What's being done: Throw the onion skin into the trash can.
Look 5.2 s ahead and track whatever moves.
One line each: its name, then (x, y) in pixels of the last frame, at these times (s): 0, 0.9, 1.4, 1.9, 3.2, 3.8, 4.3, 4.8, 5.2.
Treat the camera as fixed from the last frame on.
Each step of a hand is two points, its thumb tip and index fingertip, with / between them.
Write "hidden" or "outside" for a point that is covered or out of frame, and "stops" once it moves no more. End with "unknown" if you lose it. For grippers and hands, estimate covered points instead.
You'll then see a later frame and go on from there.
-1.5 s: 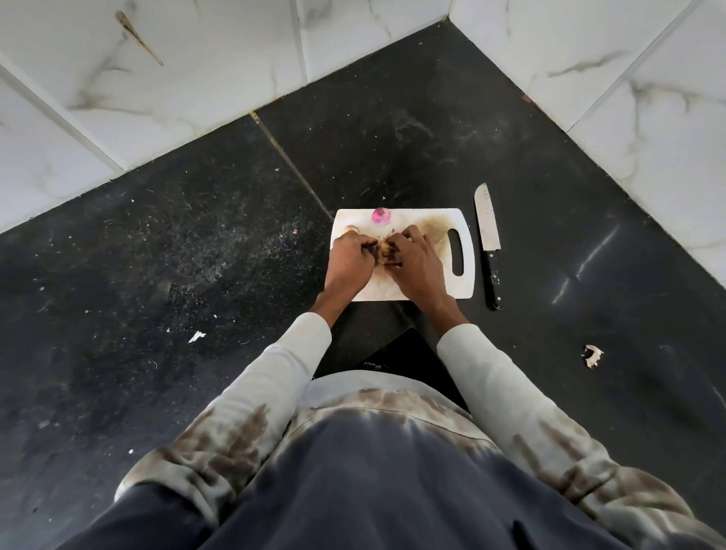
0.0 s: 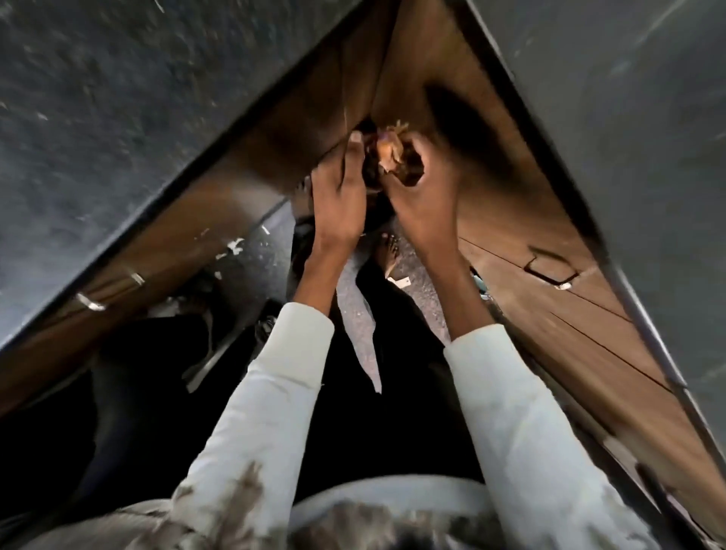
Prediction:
bunch of onion skins: (389, 150) (367, 203) (352, 195) stops
small onion skin scraps: hidden hidden hidden outside hidden hidden hidden (351, 194) hidden
right hand: (384, 166)/(390, 143) (375, 201)/(375, 203) (420, 71)/(418, 44) outside unknown

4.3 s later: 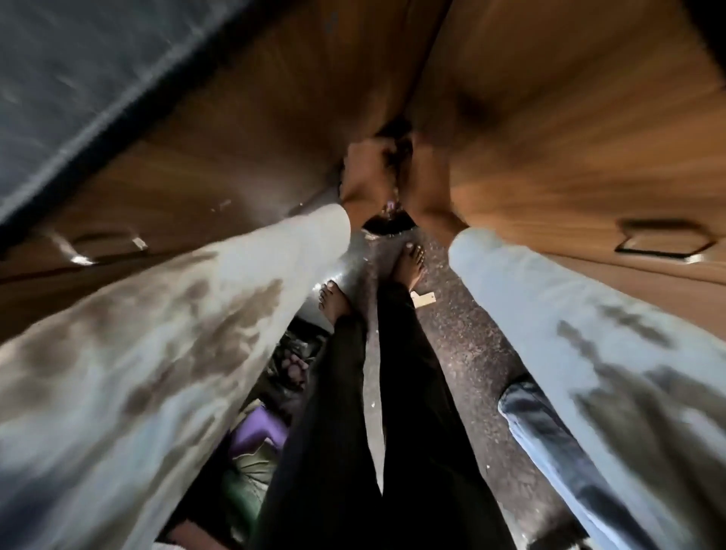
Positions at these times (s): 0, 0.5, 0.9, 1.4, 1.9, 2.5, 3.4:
left hand: (386, 165)/(395, 169) (372, 171)/(365, 179) (386, 172)/(381, 170) (391, 181)/(386, 158) unknown
right hand: (423, 154)/(414, 143) (404, 176)/(401, 172) (410, 165)/(408, 159) (417, 182)/(420, 167) unknown

